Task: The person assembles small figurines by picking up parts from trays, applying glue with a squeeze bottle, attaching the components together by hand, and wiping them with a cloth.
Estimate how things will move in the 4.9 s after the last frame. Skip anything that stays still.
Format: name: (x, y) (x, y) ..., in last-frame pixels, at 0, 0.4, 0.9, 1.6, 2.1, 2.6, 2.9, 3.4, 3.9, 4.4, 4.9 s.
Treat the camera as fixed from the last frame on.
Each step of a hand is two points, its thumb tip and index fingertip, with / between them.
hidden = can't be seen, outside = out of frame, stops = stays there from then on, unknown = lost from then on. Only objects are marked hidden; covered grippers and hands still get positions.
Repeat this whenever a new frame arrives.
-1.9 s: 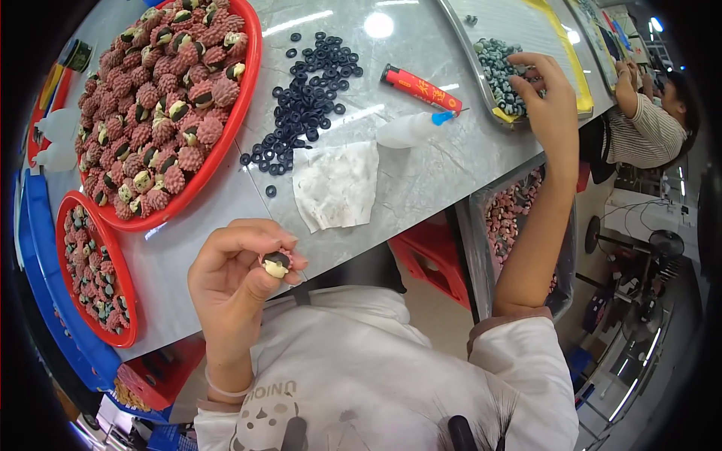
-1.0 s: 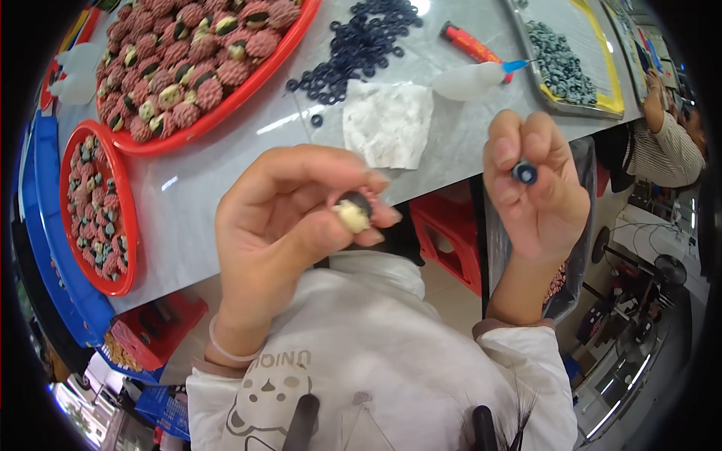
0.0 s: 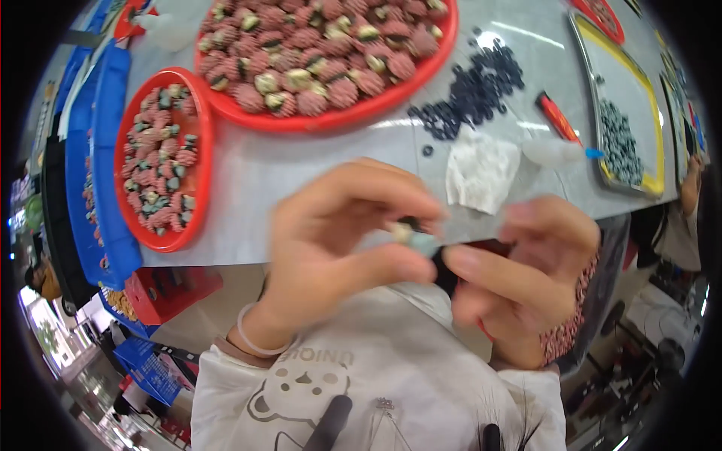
clear glue squeeze bottle with blue tip: (555, 151) (553, 138) (602, 186) (561, 263) (559, 281) (567, 146) (551, 143) stops
white wiping cloth: (482, 170) (482, 170) (482, 170) (482, 170) (482, 170) (482, 170) (482, 170) (502, 246) (490, 206) (503, 219) (487, 236)
figurine head with pink bumpy cap: hidden hidden (373, 149) (436, 234) (441, 229) (437, 232) (435, 234) (441, 242) (443, 245) (459, 260) (455, 267)
left hand: (394, 248)/(391, 178) (262, 25)/outside (363, 142)/(365, 113) (442, 244)/(436, 196) (443, 243)/(437, 196) unknown
right hand: (472, 296)/(485, 256) (558, 154)/(575, 118) (613, 210)/(599, 153) (579, 324)/(599, 224) (574, 341)/(609, 246) (564, 161)/(593, 144) (529, 197)/(556, 174) (527, 247)/(527, 222) (497, 236)/(481, 215) (526, 239)/(503, 218) (533, 258)/(515, 227)

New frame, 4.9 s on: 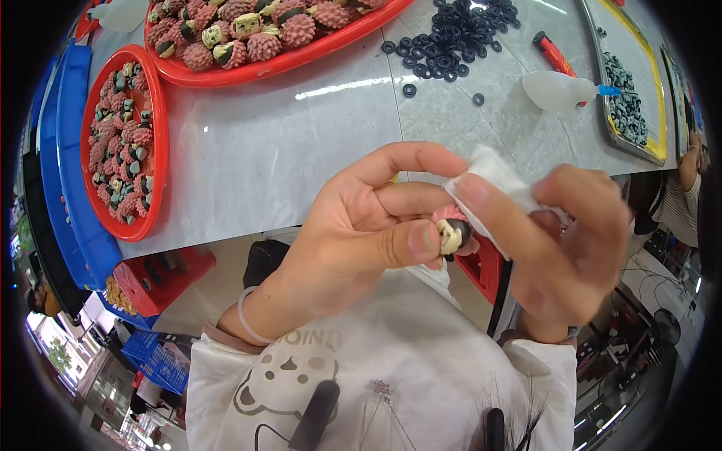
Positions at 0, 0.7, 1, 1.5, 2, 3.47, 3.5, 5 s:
clear glue squeeze bottle with blue tip: (560, 90) (560, 90) (560, 90) (560, 90) (560, 90) (560, 90) (560, 90) (630, 188)
white wiping cloth: (492, 192) (456, 185) (512, 202) (497, 120) stops
figurine head with pink bumpy cap: (452, 231) (418, 191) (404, 167) (382, 175) (384, 169) (436, 219) (432, 216) hidden
left hand: (441, 223)/(438, 149) (407, 210)/(417, 139) (379, 192)/(405, 115) (359, 194)/(377, 126) (353, 176)/(378, 121) (434, 273)/(427, 176) (436, 262)/(425, 168) (404, 177)/(413, 136)
right hand: (545, 220)/(524, 181) (475, 235)/(441, 196) (532, 239)/(526, 214) (640, 139)/(649, 120) (625, 82)/(623, 65) (465, 217)/(502, 213) (461, 217)/(496, 210) (645, 221)/(630, 137)

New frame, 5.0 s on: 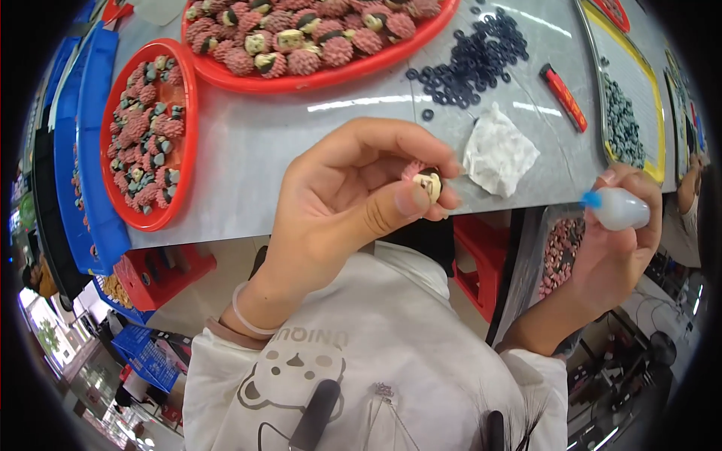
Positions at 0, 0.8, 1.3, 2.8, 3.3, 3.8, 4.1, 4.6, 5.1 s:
clear glue squeeze bottle with blue tip: (617, 209) (573, 263) (566, 122) (575, 122) (575, 122) (575, 122) (575, 122) (574, 120) (615, 185)
figurine head with pink bumpy cap: (423, 183) (440, 197) (440, 194) (483, 226) (472, 230) hidden hidden hidden hidden
figurine head with pink bumpy cap: hidden hidden hidden hidden hidden hidden hidden outside (407, 189)
small grey-blue figurine body: hidden hidden hidden (564, 232) (496, 237) hidden hidden hidden hidden
left hand: (429, 193)/(435, 159) (440, 205)/(444, 164) (441, 199)/(433, 160) (488, 231)/(481, 179) (479, 257)/(465, 189) (248, 151)/(257, 94) outside outside (393, 171)/(422, 165)
right hand: (630, 236)/(621, 164) (591, 319)/(621, 225) (563, 136)/(597, 122) (583, 253)/(583, 212) (483, 259)/(520, 242) (571, 284)/(580, 228) (634, 187)/(632, 169) (570, 132)/(586, 105) (623, 199)/(627, 153)

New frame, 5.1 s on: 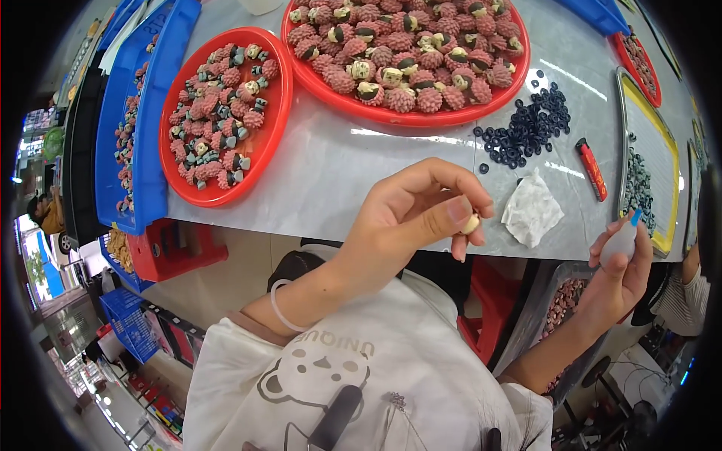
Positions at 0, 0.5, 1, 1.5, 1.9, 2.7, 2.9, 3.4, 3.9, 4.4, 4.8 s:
clear glue squeeze bottle with blue tip: (619, 244) (601, 258) (584, 286) (630, 251) (580, 172) (592, 178) stops
figurine head with pink bumpy cap: (468, 221) (487, 233) (490, 244) (496, 241) (485, 240) (502, 238) (512, 242) (512, 251) (510, 258) hidden hidden
small grey-blue figurine body: hidden hidden hidden hidden hidden (608, 249) (576, 251) (543, 267) (523, 264) hidden hidden
left hand: (464, 205)/(480, 205) (493, 246)/(487, 201) (497, 255)/(491, 216) (488, 250)/(498, 221) (488, 248)/(482, 221) (504, 242)/(503, 212) (517, 246)/(515, 209) (520, 260)/(509, 218) (509, 283)/(499, 233) (260, 110)/(266, 56) (361, 94)/(364, 61)
right hand: (626, 257)/(636, 220) (621, 290)/(620, 225) (576, 336)/(609, 271) (626, 284)/(637, 247) (604, 198)/(621, 183) (624, 259)/(622, 231) (588, 261)/(584, 234) (541, 283)/(565, 249) (511, 275)/(543, 263) (599, 291)/(596, 247) (616, 250)/(616, 236)

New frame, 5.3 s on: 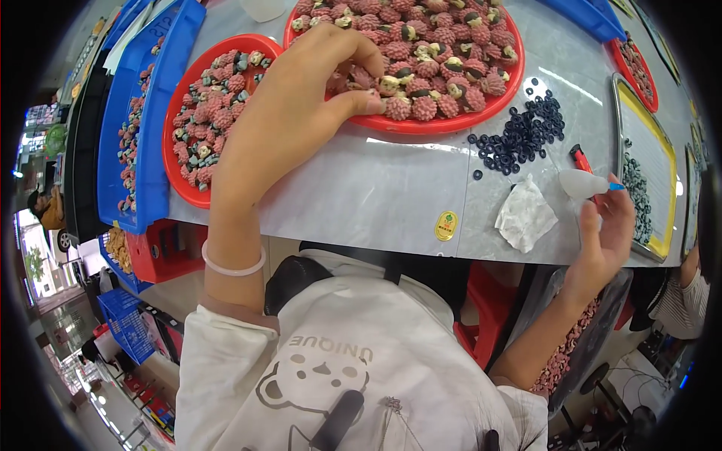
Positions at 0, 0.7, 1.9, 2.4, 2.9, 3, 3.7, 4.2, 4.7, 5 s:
clear glue squeeze bottle with blue tip: (584, 184) (596, 260) (598, 214) (586, 202) stops
figurine head with pink bumpy cap: (368, 86) (474, 228) (483, 246) (496, 240) (493, 246) (485, 240) (506, 257) (502, 273) (405, 205) hidden
small grey-blue figurine body: hidden hidden hidden hidden hidden (645, 203) (585, 268) (523, 281) (424, 216) hidden
left hand: (376, 95)/(366, 73) (477, 238)/(480, 203) (493, 252)/(477, 225) (497, 247)/(491, 220) (502, 253)/(487, 227) (496, 252)/(481, 226) (504, 266)/(507, 232) (500, 288)/(494, 237) (413, 219)/(429, 166) (382, 94)/(399, 66)
right hand: (600, 201)/(611, 183) (606, 299)/(613, 235) (584, 225)/(614, 221) (643, 210)/(645, 201) (639, 206)/(641, 200) (646, 208)/(649, 202) (598, 284)/(593, 255) (509, 302)/(543, 281) (532, 318)/(558, 283) (613, 223)/(628, 205)

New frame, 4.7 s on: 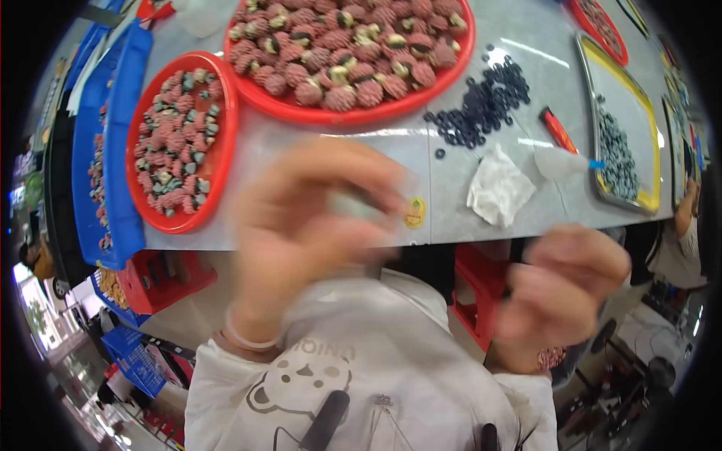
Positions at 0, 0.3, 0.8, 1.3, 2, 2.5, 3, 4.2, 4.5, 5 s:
clear glue squeeze bottle with blue tip: (561, 165) (561, 165) (583, 176) (595, 202) (569, 266) (612, 223) (552, 163) stops
figurine head with pink bumpy cap: hidden hidden (316, 92) (342, 117) (456, 237) (459, 227) (447, 225) (488, 251) (472, 255) (191, 137)
small grey-blue figurine body: hidden hidden hidden hidden hidden hidden hidden (553, 256) (494, 257) (207, 132)
left hand: (350, 217)/(365, 154) (311, 87)/(325, 54) (299, 92)/(301, 69) (336, 116)/(350, 83) (459, 249)/(457, 204) (463, 234)/(455, 197) (447, 234)/(439, 201) (490, 258)/(476, 209) (472, 277)/(461, 228) (231, 138)/(231, 97)
right hand: (514, 301)/(539, 259) (595, 179)/(608, 159) (580, 171)/(587, 145) (604, 208)/(605, 173) (606, 273)/(599, 197) (610, 255)/(618, 208) (612, 167)/(617, 156) (573, 270)/(569, 234) (483, 280)/(514, 264) (571, 282)/(575, 237)

